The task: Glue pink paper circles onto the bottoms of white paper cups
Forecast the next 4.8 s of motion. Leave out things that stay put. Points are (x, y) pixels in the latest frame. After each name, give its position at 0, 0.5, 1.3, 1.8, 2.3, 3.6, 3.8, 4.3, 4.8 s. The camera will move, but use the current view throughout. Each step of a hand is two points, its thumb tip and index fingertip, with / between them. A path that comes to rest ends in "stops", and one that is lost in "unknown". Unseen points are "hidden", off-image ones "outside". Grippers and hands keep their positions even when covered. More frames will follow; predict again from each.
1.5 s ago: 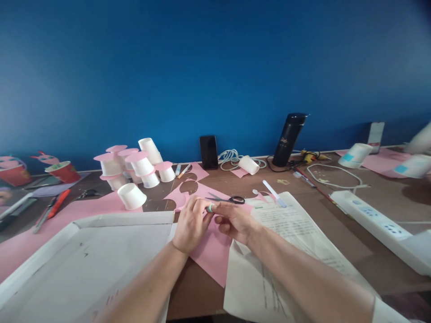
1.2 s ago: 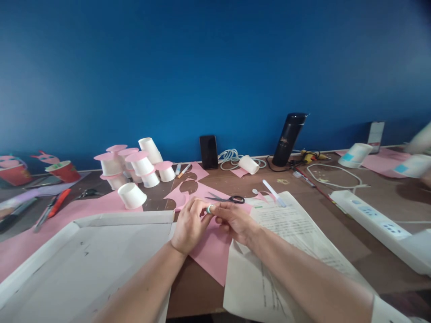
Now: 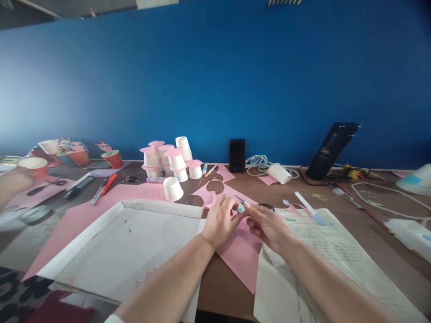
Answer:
small teal glue stick: (240, 208) (230, 207) (229, 211) (228, 211) (229, 213) (233, 207) (233, 206) (234, 204) (240, 206)
left hand: (245, 211)/(239, 209) (230, 210)/(229, 210) (225, 214)/(229, 216) (223, 216)/(227, 218) (224, 216)/(227, 218) (235, 210)/(236, 206) (236, 209)/(235, 207) (240, 207)/(240, 199) (244, 211)/(246, 200)
right hand: (245, 202)/(242, 213) (253, 203)/(253, 201) (244, 222)/(246, 227) (238, 230)/(234, 234) (254, 223)/(253, 227) (248, 203)/(249, 196) (248, 204)/(249, 197) (247, 202)/(246, 198) (244, 208)/(241, 208)

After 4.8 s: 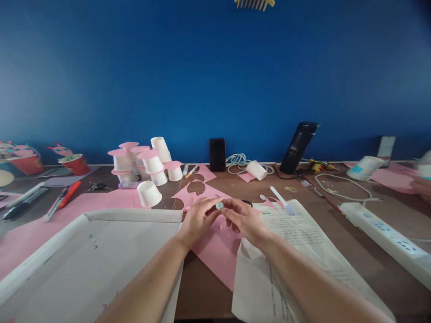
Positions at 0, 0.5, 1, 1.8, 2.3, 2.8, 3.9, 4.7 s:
small teal glue stick: (219, 205) (221, 208) (220, 209) (221, 213) (221, 207) (222, 211) (211, 208) (210, 215)
left hand: (222, 210)/(224, 199) (222, 211)/(224, 202) (223, 211)/(220, 208) (225, 214)/(222, 211) (223, 211)/(226, 200) (224, 215)/(227, 203) (214, 210)/(216, 204) (210, 217)/(210, 222)
right hand: (221, 208)/(219, 207) (221, 209)/(221, 208) (221, 208)/(221, 209) (220, 211)/(221, 214) (224, 208)/(220, 207) (223, 208)/(223, 213) (225, 214)/(228, 216) (223, 223)/(222, 225)

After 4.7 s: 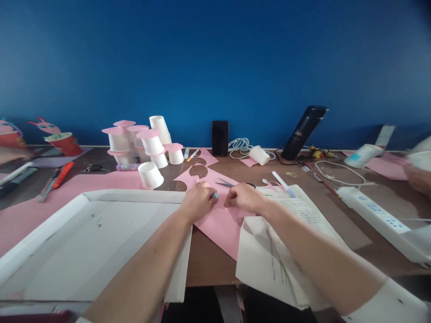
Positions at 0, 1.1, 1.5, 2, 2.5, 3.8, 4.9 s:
small teal glue stick: (215, 196) (215, 195) (215, 195) (205, 181) (181, 181) stops
purple glue stick: (127, 167) (127, 167) (127, 167) (127, 167) (127, 167) hidden (216, 162)
thin pink paper strip: (229, 208) (229, 206) (226, 205) (231, 196) (231, 203) (230, 202) (234, 203)
left hand: (214, 198)/(214, 203) (214, 198)/(213, 201) (214, 198)/(214, 200) (205, 183)/(207, 178) (183, 181)/(181, 183) (131, 169)/(138, 168) (220, 163)/(214, 162)
right hand: (227, 204)/(226, 206) (226, 201)/(230, 203) (222, 196)/(227, 199) (228, 178)/(229, 187) (226, 183)/(227, 189) (228, 182)/(223, 182) (231, 182)/(227, 179)

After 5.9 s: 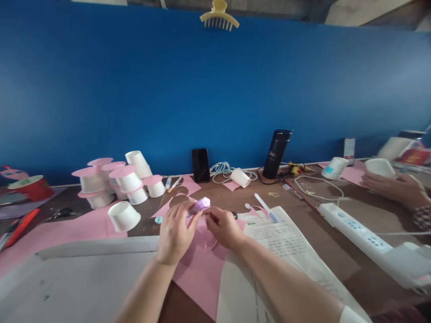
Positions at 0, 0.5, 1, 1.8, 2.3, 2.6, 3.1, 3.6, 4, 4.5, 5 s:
purple glue stick: (199, 206) (200, 205) (206, 207) (201, 213) (199, 212) (200, 212) (205, 206) (206, 205) (208, 208) (186, 193) (135, 186)
left hand: (198, 212)/(197, 203) (193, 210)/(197, 201) (202, 214)/(199, 203) (201, 212)/(200, 219) (189, 201)/(185, 218) (192, 204)/(189, 217) (201, 213)/(198, 194) (196, 208)/(198, 201) (200, 213)/(198, 214) (186, 203)/(184, 207) (131, 196)/(149, 193)
right hand: (208, 217)/(202, 215) (207, 212)/(209, 199) (220, 197)/(217, 210) (218, 201)/(217, 211) (211, 211)/(207, 208) (213, 203)/(211, 210) (217, 198)/(219, 209) (220, 195)/(220, 208) (219, 198)/(220, 209) (225, 193)/(222, 190) (260, 203)/(259, 199)

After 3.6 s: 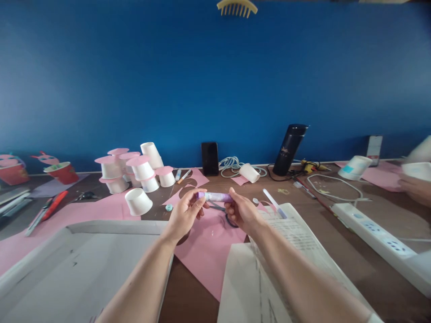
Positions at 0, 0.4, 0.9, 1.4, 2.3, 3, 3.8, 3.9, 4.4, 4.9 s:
purple glue stick: (214, 196) (216, 200) (195, 183) (147, 174) (174, 184) (193, 193) (217, 204) (215, 204) (213, 196) (213, 197)
white and pale blue pen: (274, 203) (274, 203) (274, 203) (269, 198) (248, 196) (244, 199) hidden hidden hidden hidden
left hand: (205, 197)/(206, 192) (208, 203)/(206, 204) (195, 192)/(193, 197) (146, 182)/(161, 181) (173, 183)/(181, 191) unknown
right hand: (228, 187)/(228, 200) (227, 190)/(227, 201) (233, 185)/(230, 183) (268, 199)/(267, 195) (249, 197)/(246, 196) (248, 195)/(245, 193) (230, 189)/(233, 206) (230, 189)/(230, 205) (228, 192)/(223, 193) (228, 193)/(225, 193)

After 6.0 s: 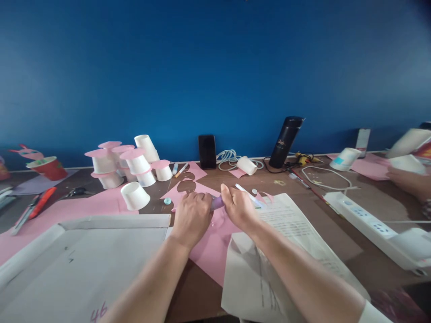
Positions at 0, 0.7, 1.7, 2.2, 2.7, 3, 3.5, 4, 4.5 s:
purple glue stick: (216, 203) (197, 195) (215, 190) (223, 183) (223, 185) (223, 186) (218, 191) (218, 192) (222, 188)
left hand: (207, 206)/(207, 207) (195, 182)/(207, 191) (212, 191)/(206, 185) (211, 193)/(202, 181) (212, 196)/(213, 188) (212, 196)/(213, 191) (209, 196)/(203, 201) (201, 185)/(204, 208) (208, 192)/(206, 206)
right hand: (221, 185)/(225, 203) (224, 181)/(217, 186) (225, 182)/(227, 188) (231, 177)/(232, 182) (226, 181)/(227, 184) (226, 182)/(227, 185) (220, 186)/(221, 191) (221, 186)/(220, 189) (226, 182)/(224, 187)

